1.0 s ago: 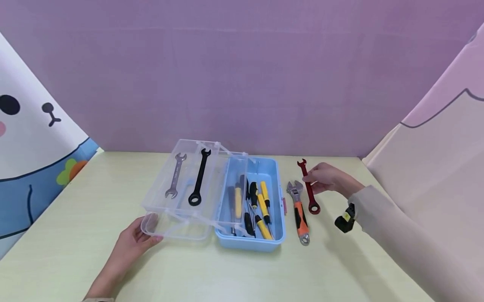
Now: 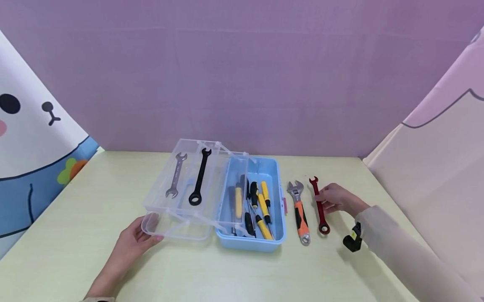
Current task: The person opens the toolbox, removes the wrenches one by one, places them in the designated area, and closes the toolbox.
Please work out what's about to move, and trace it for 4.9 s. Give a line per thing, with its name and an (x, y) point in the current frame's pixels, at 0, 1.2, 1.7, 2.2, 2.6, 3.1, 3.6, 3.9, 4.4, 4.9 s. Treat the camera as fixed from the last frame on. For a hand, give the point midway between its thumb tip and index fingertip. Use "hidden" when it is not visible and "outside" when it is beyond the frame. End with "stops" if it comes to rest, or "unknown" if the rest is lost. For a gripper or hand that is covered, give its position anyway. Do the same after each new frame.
right hand: (314, 200) (316, 203) (317, 204) (317, 201) (317, 201) (317, 191) (307, 188) (297, 180) (281, 163) (259, 159)

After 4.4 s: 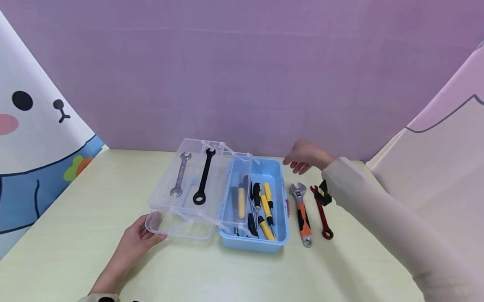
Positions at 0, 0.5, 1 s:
right hand: (285, 165) (263, 160) (239, 150)

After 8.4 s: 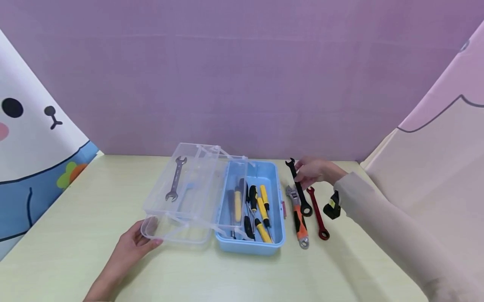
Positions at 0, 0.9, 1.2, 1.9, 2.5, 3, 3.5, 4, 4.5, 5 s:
black combination wrench: (298, 186) (319, 197) (325, 202) (333, 211) (334, 214) stops
right hand: (293, 177) (313, 188) (319, 192) (328, 202) (331, 205) (330, 206) (331, 209) (333, 206) (333, 205) (333, 195)

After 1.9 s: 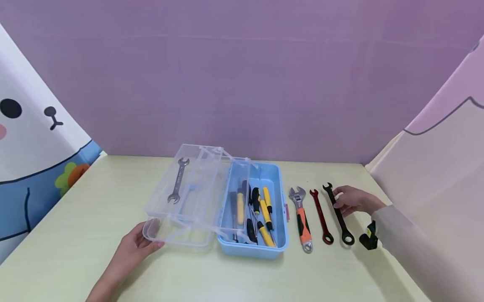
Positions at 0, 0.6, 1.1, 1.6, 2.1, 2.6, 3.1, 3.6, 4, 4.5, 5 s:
right hand: (332, 204) (335, 208) (334, 209) (335, 211) (337, 209) (337, 208) (337, 197) (331, 185) (321, 180) (302, 175) (279, 167)

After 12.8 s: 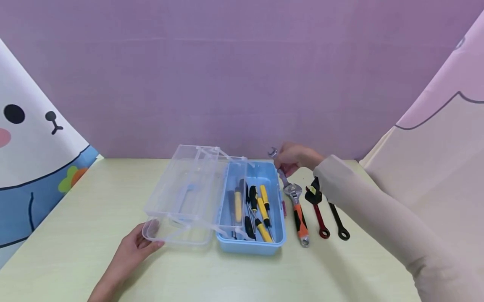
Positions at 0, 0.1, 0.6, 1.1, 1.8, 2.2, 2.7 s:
silver open-end wrench: (281, 170) (283, 172) (296, 177) (309, 181) (327, 191) (337, 197) (345, 203)
right hand: (275, 170) (278, 171) (291, 176) (303, 181) (320, 189) (330, 196) (338, 202)

